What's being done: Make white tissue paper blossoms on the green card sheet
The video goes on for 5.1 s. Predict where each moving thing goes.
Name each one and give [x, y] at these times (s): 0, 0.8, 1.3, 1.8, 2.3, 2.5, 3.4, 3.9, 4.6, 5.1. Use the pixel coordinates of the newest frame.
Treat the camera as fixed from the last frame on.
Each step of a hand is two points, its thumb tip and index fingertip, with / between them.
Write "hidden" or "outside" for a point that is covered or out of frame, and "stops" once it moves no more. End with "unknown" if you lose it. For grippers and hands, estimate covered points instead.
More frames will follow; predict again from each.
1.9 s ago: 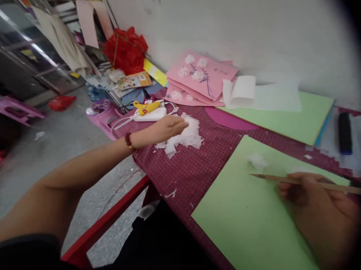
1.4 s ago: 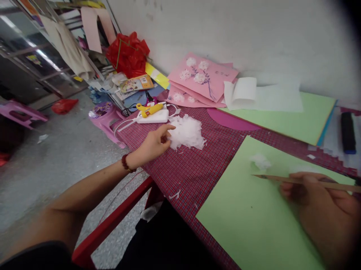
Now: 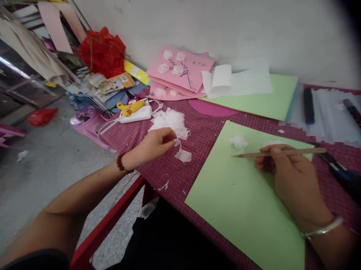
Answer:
pointed wooden stick: [279, 153] [282, 157] [261, 171] [264, 163] [261, 165] [298, 156] [280, 146] [285, 148] [283, 145] [281, 151]
small white tissue piece: [177, 143] [189, 146] [232, 159] [237, 163] [238, 159] [238, 139] [229, 133] [227, 134] [239, 145] [243, 141]
small white tissue piece: hidden hidden hidden [207, 148] [200, 152] stops
left hand: [176, 142]/[175, 143] [187, 146]/[184, 151] [222, 159]/[218, 164] [203, 146]/[199, 149] [232, 159]/[247, 143] [230, 141]/[242, 128] [222, 134]/[226, 135] [224, 133]/[226, 129] [237, 143]/[240, 145] [239, 138]/[239, 139]
right hand: [269, 147]/[263, 151] [266, 151]/[260, 162] [235, 163]/[237, 170] [243, 166]/[248, 173] [241, 164]/[246, 173] [283, 145]/[267, 157] [277, 138]/[266, 143] [288, 138]/[275, 144] [284, 137]/[272, 141] [275, 145]/[264, 150]

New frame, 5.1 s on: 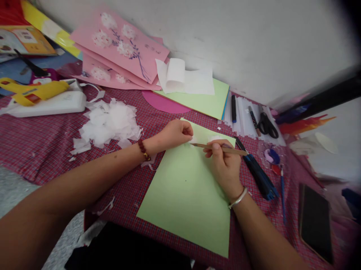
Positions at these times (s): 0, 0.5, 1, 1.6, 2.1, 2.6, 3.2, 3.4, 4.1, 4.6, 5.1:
pointed wooden stick: [219, 149] [214, 155] [228, 148] [222, 147] [223, 145] [228, 148] [217, 151] [214, 152] [207, 153] [217, 152] [217, 152]
small white tissue piece: [150, 160] [150, 160] [151, 159] [184, 131] [190, 138] [189, 137] [190, 137] [191, 138] hidden hidden hidden
left hand: [191, 137]/[191, 138] [162, 142]/[163, 144] [154, 163]/[147, 160] [178, 130]/[175, 132] [184, 140]/[182, 143] [184, 139]/[183, 144] [185, 136]/[181, 144] [186, 137]/[186, 141] [182, 142]/[181, 138] [158, 111]/[156, 116] [114, 100]/[120, 103]
right hand: [215, 144]/[208, 148] [206, 152]/[200, 151] [227, 142]/[218, 146] [220, 141]/[211, 144] [223, 140]/[213, 142] [227, 142]/[219, 145] [213, 146]/[206, 147] [208, 147]/[202, 148] [201, 151]/[196, 150] [210, 148]/[204, 147] [213, 146]/[208, 149]

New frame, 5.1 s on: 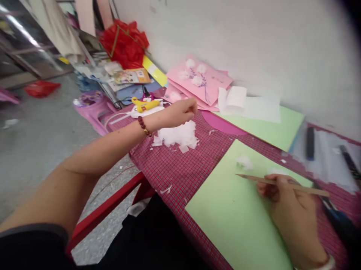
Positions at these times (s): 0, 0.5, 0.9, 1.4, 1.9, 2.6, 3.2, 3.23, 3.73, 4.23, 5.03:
pointed wooden stick: [282, 184] [278, 185] [280, 184] [275, 180] [282, 178] [280, 182] [258, 184] [258, 184] [287, 187] [280, 186] [290, 183]
small white tissue piece: [184, 149] [186, 150] [196, 141] [244, 149] [245, 161] [245, 158] hidden hidden hidden hidden hidden
small white tissue piece: hidden hidden hidden hidden hidden hidden hidden hidden hidden [160, 143] [230, 156]
left hand: [193, 116]/[194, 118] [183, 155]/[181, 156] [192, 141]/[191, 143] [239, 147]/[240, 147] [233, 161]/[233, 164] [237, 155]/[239, 159] [236, 150]/[239, 154] [236, 151]/[239, 154] [192, 124]/[192, 127] [158, 146]/[157, 148] [233, 160]/[230, 154]
right hand: [277, 176]/[268, 178] [274, 176]/[264, 178] [276, 177]/[264, 178] [270, 176]/[261, 173] [281, 173]/[270, 170] [276, 176]/[266, 174] [255, 183]/[246, 176] [254, 183]/[245, 177] [276, 178]/[269, 179] [270, 178]/[263, 180] [290, 177]/[279, 177]

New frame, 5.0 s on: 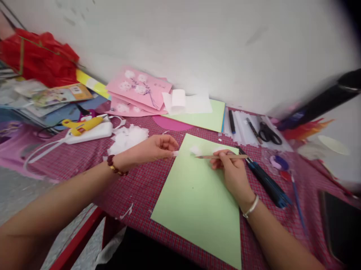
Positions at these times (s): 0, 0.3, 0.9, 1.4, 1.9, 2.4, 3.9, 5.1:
pointed wooden stick: [222, 157] [223, 156] [220, 153] [220, 153] [218, 159] [214, 160] hidden [217, 155]
small white tissue piece: [175, 153] [190, 144] [193, 148] [196, 151] [197, 150] hidden hidden hidden
left hand: [177, 155]/[176, 151] [186, 145]/[186, 145] [186, 150]/[192, 148] [192, 151]/[194, 154] [193, 150]/[194, 152] [194, 145]/[195, 148] [95, 150]/[98, 156] [190, 160]/[194, 161]
right hand: [220, 152]/[216, 155] [221, 151]/[217, 155] [218, 149]/[213, 151] [217, 149]/[213, 151] [214, 156]/[209, 158] [210, 158]/[205, 158] unknown

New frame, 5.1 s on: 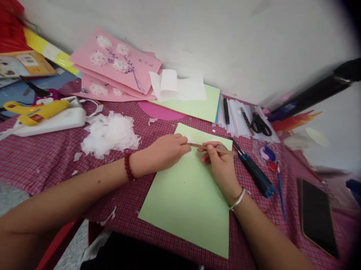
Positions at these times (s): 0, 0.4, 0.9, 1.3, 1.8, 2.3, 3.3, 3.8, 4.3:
pointed wooden stick: [212, 149] [213, 148] [220, 148] [208, 153] [194, 161] [216, 152] [202, 160] [215, 155] [213, 156]
left hand: [181, 154]/[185, 155] [185, 140]/[182, 143] [184, 142]/[183, 143] [183, 141]/[183, 143] [182, 135]/[183, 137] [140, 123]/[142, 122] [176, 142]/[179, 145] [164, 131]/[167, 135] [77, 171]/[80, 167]
right hand: [208, 144]/[204, 146] [210, 143]/[205, 145] [218, 143]/[212, 145] [204, 150]/[199, 152] [193, 164]/[186, 161] [215, 147]/[208, 149] [201, 160]/[195, 159] [209, 152]/[204, 153] [207, 154]/[200, 155]

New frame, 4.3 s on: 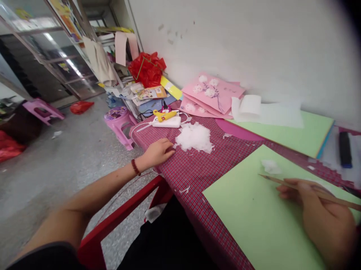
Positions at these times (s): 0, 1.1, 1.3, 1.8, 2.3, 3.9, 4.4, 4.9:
pointed wooden stick: [310, 191] [304, 183] [315, 184] [318, 184] [307, 186] hidden hidden [322, 192]
small white tissue piece: [174, 148] [272, 157] [272, 159] [270, 164] [271, 163] hidden hidden hidden
left hand: [173, 151]/[173, 150] [272, 153]/[264, 153] [266, 155]/[263, 156] [260, 162]/[258, 165] [262, 162]/[258, 164] [175, 138]/[175, 140] [177, 143]/[176, 144] [180, 135]/[173, 134]
right hand: [299, 184]/[285, 183] [298, 176]/[288, 175] [303, 174]/[292, 174] [309, 176]/[297, 175] [295, 179]/[284, 176] unknown

